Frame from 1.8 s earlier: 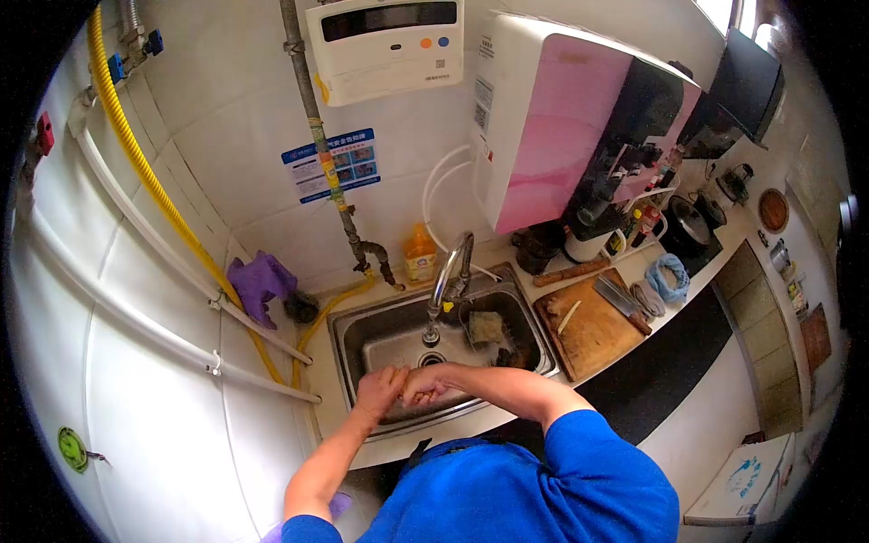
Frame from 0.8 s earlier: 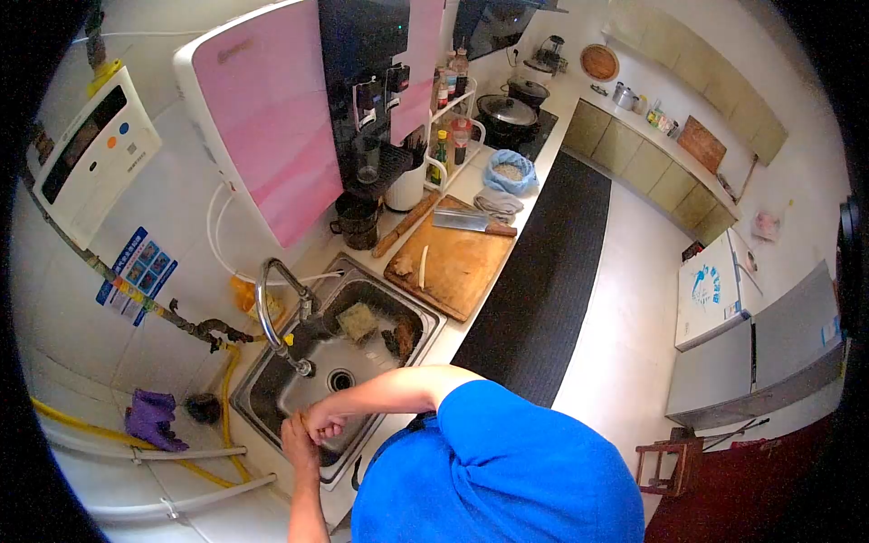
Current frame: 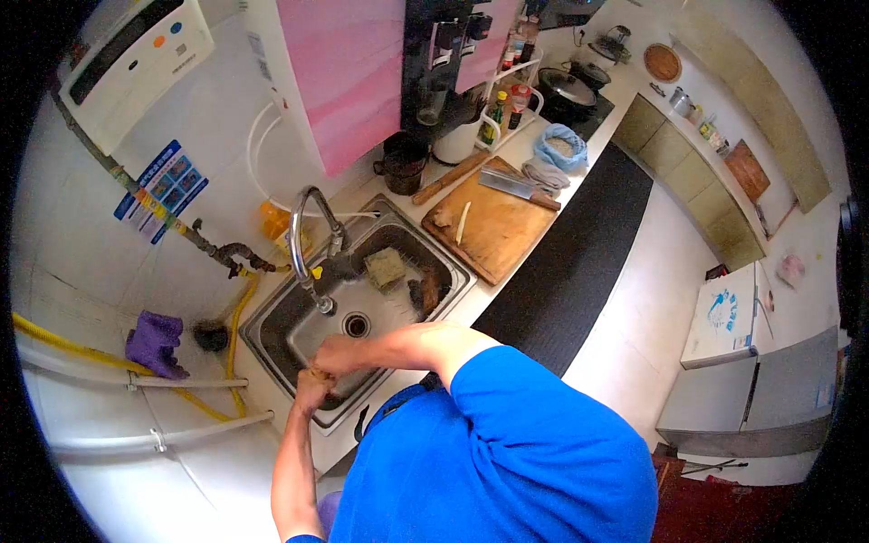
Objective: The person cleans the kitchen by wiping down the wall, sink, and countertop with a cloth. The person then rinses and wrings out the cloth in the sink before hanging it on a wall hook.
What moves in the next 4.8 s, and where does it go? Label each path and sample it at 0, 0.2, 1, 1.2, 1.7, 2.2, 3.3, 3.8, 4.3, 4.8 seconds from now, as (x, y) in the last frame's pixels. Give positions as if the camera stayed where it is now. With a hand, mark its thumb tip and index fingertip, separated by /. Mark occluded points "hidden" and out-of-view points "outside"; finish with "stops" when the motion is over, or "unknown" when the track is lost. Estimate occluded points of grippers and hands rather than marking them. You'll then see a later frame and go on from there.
yellow cloth: (322, 373) (321, 376) (333, 353) (375, 355) (356, 428) (386, 429) (427, 477) (460, 462) (516, 492) (579, 537)
left hand: (337, 376)/(332, 372) (337, 380)/(333, 377) (321, 385)/(314, 370) (377, 395)/(351, 389) (349, 457)/(356, 428) outside (435, 513)/(423, 489) (451, 467)/(438, 478) (526, 502)/(511, 506) outside
right hand: (332, 370)/(327, 366) (329, 370)/(326, 365) (330, 360)/(323, 346) (371, 356)/(373, 349) (364, 425)/(344, 422) (394, 422)/(376, 432) (421, 476)/(411, 481) (461, 468)/(452, 473) (496, 498)/(490, 499) outside

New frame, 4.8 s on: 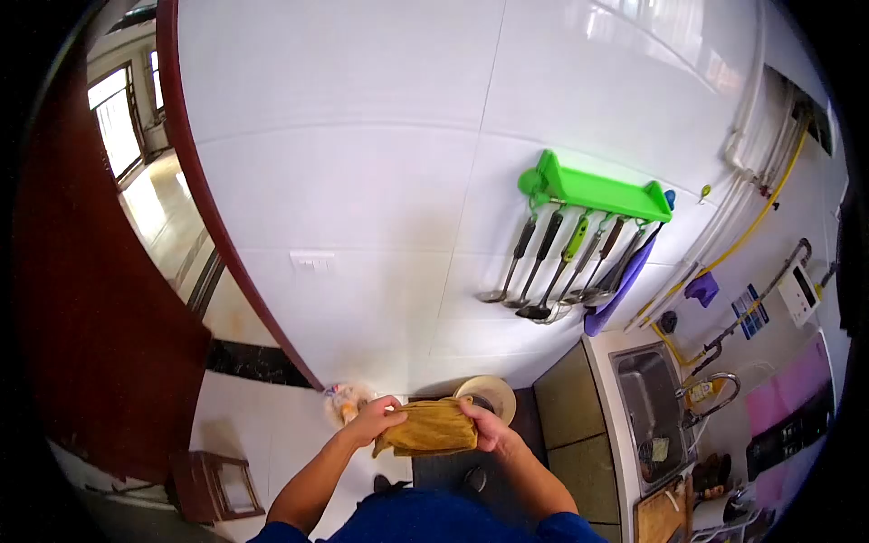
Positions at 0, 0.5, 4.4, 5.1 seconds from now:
yellow cloth: (430, 428) (407, 417) hidden (250, 226)
left hand: (408, 411)/(404, 409) (392, 407)/(383, 381) unknown
right hand: (462, 395)/(440, 404) (399, 406)/(380, 392) unknown

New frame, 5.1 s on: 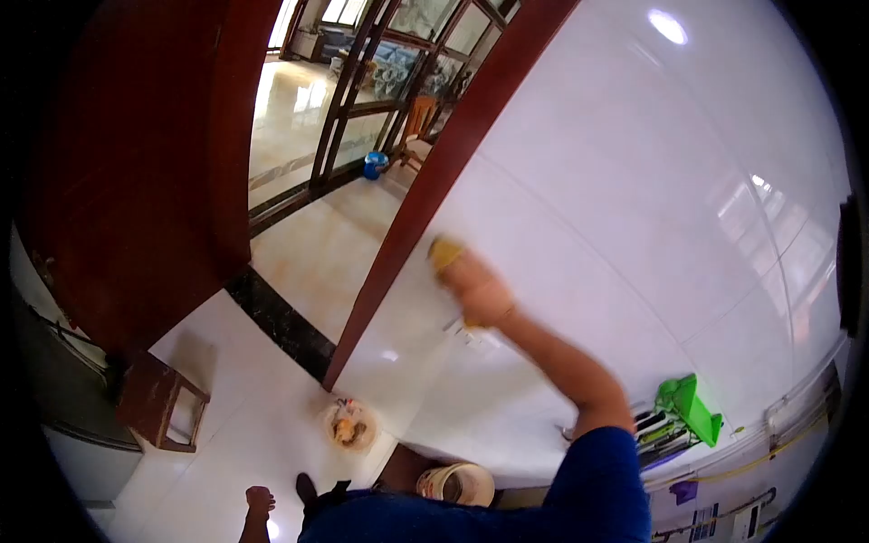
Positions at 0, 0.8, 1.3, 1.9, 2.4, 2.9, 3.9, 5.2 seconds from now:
yellow cloth: (452, 265) (416, 239) (470, 208) (589, 321) (562, 390) (669, 331) (534, 381) (387, 350)
left hand: (267, 482)/(270, 484) (259, 464)/(262, 465) (294, 373)/(291, 362) (417, 183)/(393, 137) (432, 196)/(405, 145) (422, 203)/(406, 156) (415, 182)/(420, 150) (401, 217)/(428, 174)
right hand: (460, 279)/(449, 259) (428, 248)/(416, 230) (465, 221)/(464, 200) (570, 323)/(588, 315) (568, 381)/(588, 391) (665, 325)/(691, 313) (524, 385)/(540, 383) (387, 341)/(401, 352)

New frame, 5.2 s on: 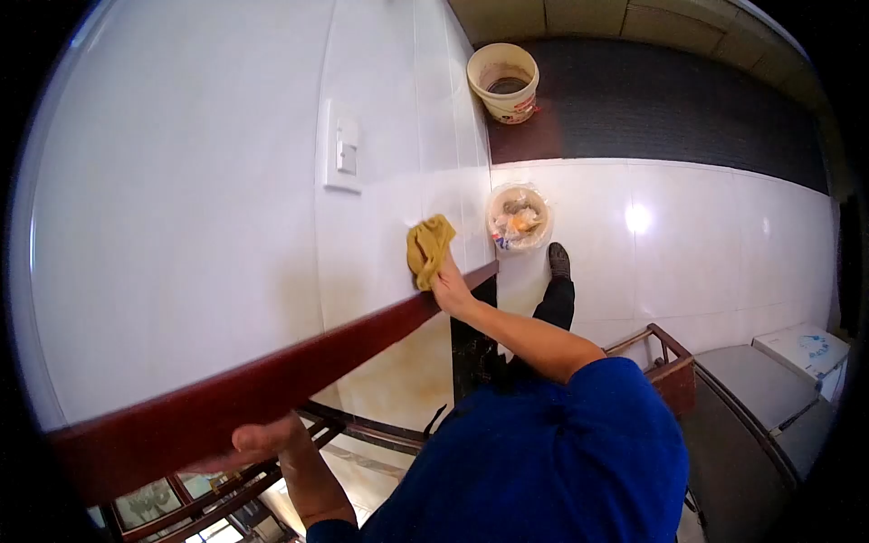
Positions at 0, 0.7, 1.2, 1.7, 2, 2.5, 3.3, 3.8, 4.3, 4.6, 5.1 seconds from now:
yellow cloth: (429, 248) (456, 252) (460, 169) (450, 267) (440, 313) (463, 272) (492, 263) (452, 270) (464, 158) (460, 174) (472, 178)
left hand: (238, 434)/(157, 443) (252, 470)/(216, 487) (240, 443)/(193, 456) (251, 405)/(161, 433) (244, 426)/(152, 443) (275, 405)/(232, 416) (361, 360)/(333, 357) (345, 382)/(316, 377) (345, 379)/(315, 375) (345, 383)/(314, 380) (320, 381)/(283, 389)
right hand: (420, 257)/(418, 230) (454, 211)/(455, 215) (454, 172)/(452, 171) (442, 301)/(441, 275) (408, 352)/(404, 313) (449, 278)/(453, 268) (491, 259)/(489, 260) (445, 302)/(445, 276) (453, 160)/(456, 153) (450, 181)/(454, 174) (489, 153)/(455, 154)

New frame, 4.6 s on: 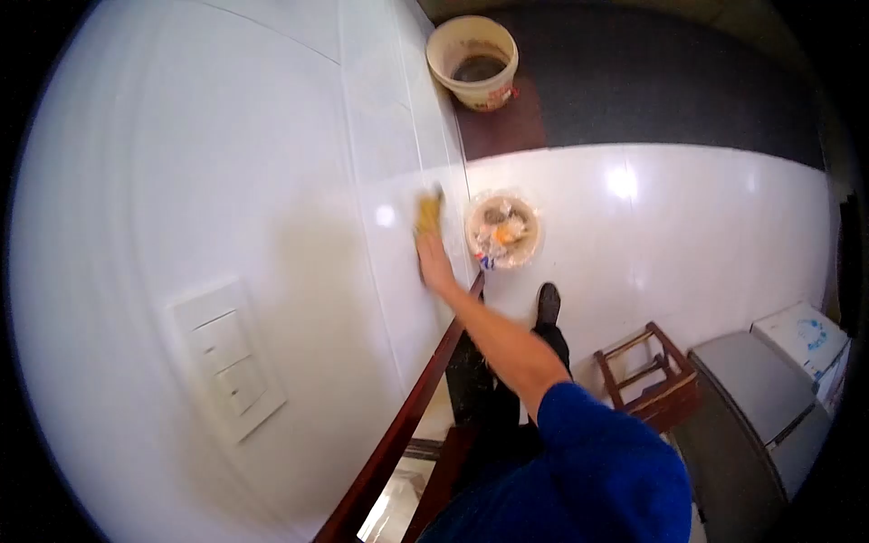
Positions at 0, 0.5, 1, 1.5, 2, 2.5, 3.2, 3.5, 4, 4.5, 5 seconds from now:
yellow cloth: (429, 217) (450, 301) (461, 483) (588, 398) (675, 221) (649, 57) outside outside outside outside outside
left hand: (341, 476)/(310, 479) (317, 503)/(286, 515) (449, 530)/(444, 512) (511, 416)/(514, 371) (669, 196)/(642, 138) (613, 67)/(571, 59) outside (516, 29)/(515, 45) outside/(546, 11) (565, 39)/(566, 53) outside/(547, 8)
right hand: (417, 233)/(422, 216) (474, 262)/(418, 269) (529, 474)/(429, 459) (670, 371)/(648, 309) (717, 254)/(703, 241) (696, 41)/(695, 37) unknown

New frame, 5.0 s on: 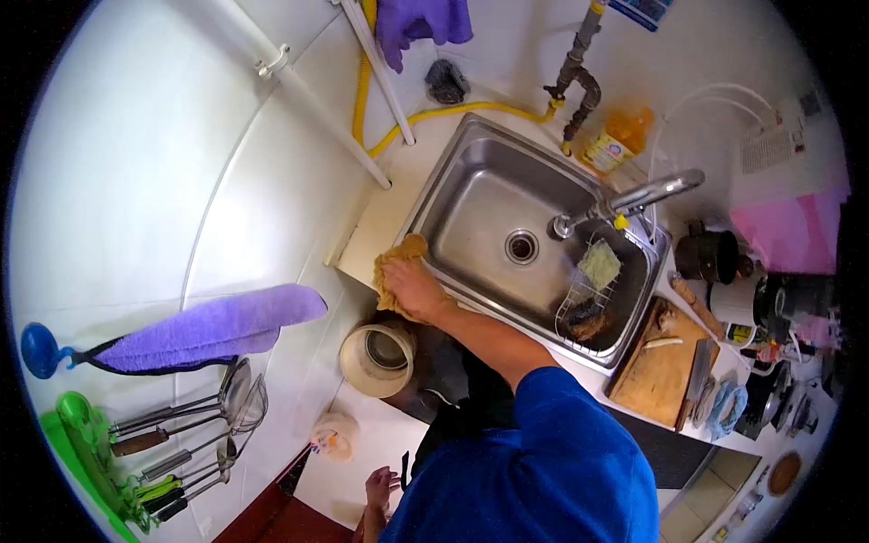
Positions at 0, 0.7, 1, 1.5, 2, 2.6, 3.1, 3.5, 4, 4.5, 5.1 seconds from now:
yellow cloth: (398, 274) (390, 220) (387, 333) (578, 489) (605, 523) (609, 530) (629, 524) (697, 505) (755, 483) (760, 473) (777, 446)
left hand: (385, 468)/(386, 466) (394, 476)/(395, 474) (376, 448)/(377, 445) (416, 427)/(416, 422) (665, 514)/(671, 511) unknown
right hand: (390, 282)/(387, 261) (392, 227)/(392, 210) (392, 313)/(389, 321) (597, 487)/(589, 474) (617, 528)/(621, 518) (615, 538)/(619, 529) (630, 533)/(633, 527) (699, 504)/(699, 502) (755, 489)/(756, 487) (755, 479)/(755, 479) (768, 459)/(770, 455)

